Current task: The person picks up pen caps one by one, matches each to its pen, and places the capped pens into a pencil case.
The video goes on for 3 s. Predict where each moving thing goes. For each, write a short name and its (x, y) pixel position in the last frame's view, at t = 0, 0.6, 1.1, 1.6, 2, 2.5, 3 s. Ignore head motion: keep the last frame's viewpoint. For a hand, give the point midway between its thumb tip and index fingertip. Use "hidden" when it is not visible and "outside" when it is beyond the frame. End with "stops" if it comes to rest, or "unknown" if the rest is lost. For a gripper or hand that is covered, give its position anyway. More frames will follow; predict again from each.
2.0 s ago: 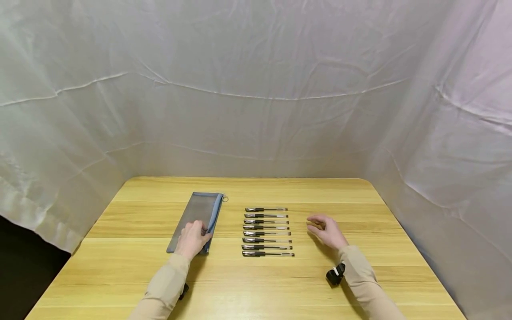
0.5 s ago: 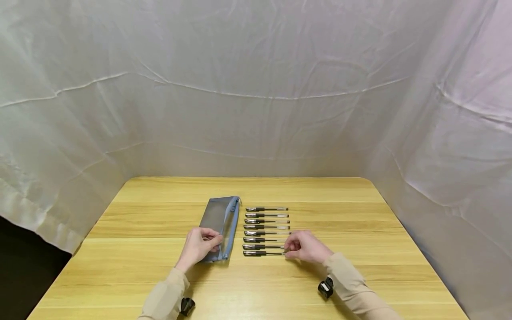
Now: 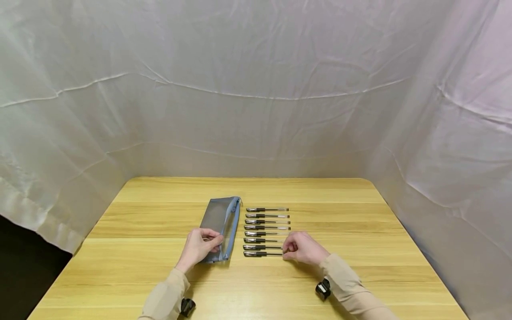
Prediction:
black gel pen: (270, 254) (270, 254) (271, 251) (273, 239) (279, 229) (284, 226) (274, 226)
right hand: (285, 256) (285, 256) (286, 255) (288, 249) (288, 245) (285, 237) (273, 236)

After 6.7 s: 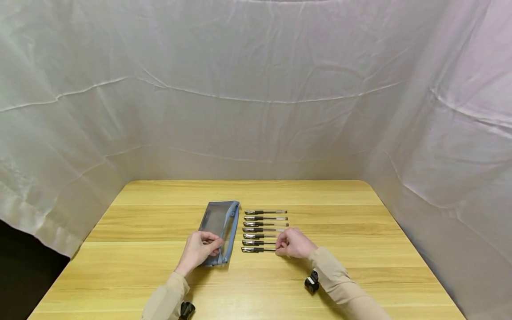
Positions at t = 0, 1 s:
black gel pen: (267, 250) (264, 238)

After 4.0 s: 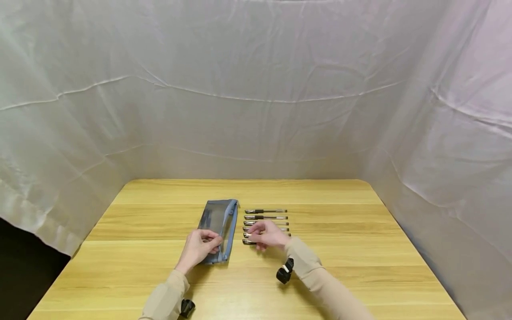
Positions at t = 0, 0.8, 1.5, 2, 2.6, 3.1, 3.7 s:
black gel pen: (266, 242) (266, 242) (266, 242) (267, 242) (267, 242) (266, 237) (264, 232)
right hand: (249, 237) (276, 243) (275, 244) (275, 245) (274, 244) (273, 242) (272, 238)

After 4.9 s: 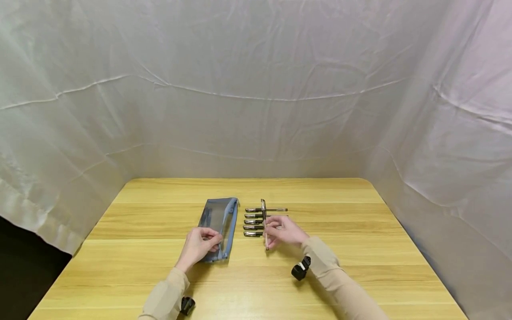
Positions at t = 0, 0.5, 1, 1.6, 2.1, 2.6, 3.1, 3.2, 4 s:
black gel pen: hidden (252, 226) (236, 227) hidden hidden hidden hidden hidden hidden

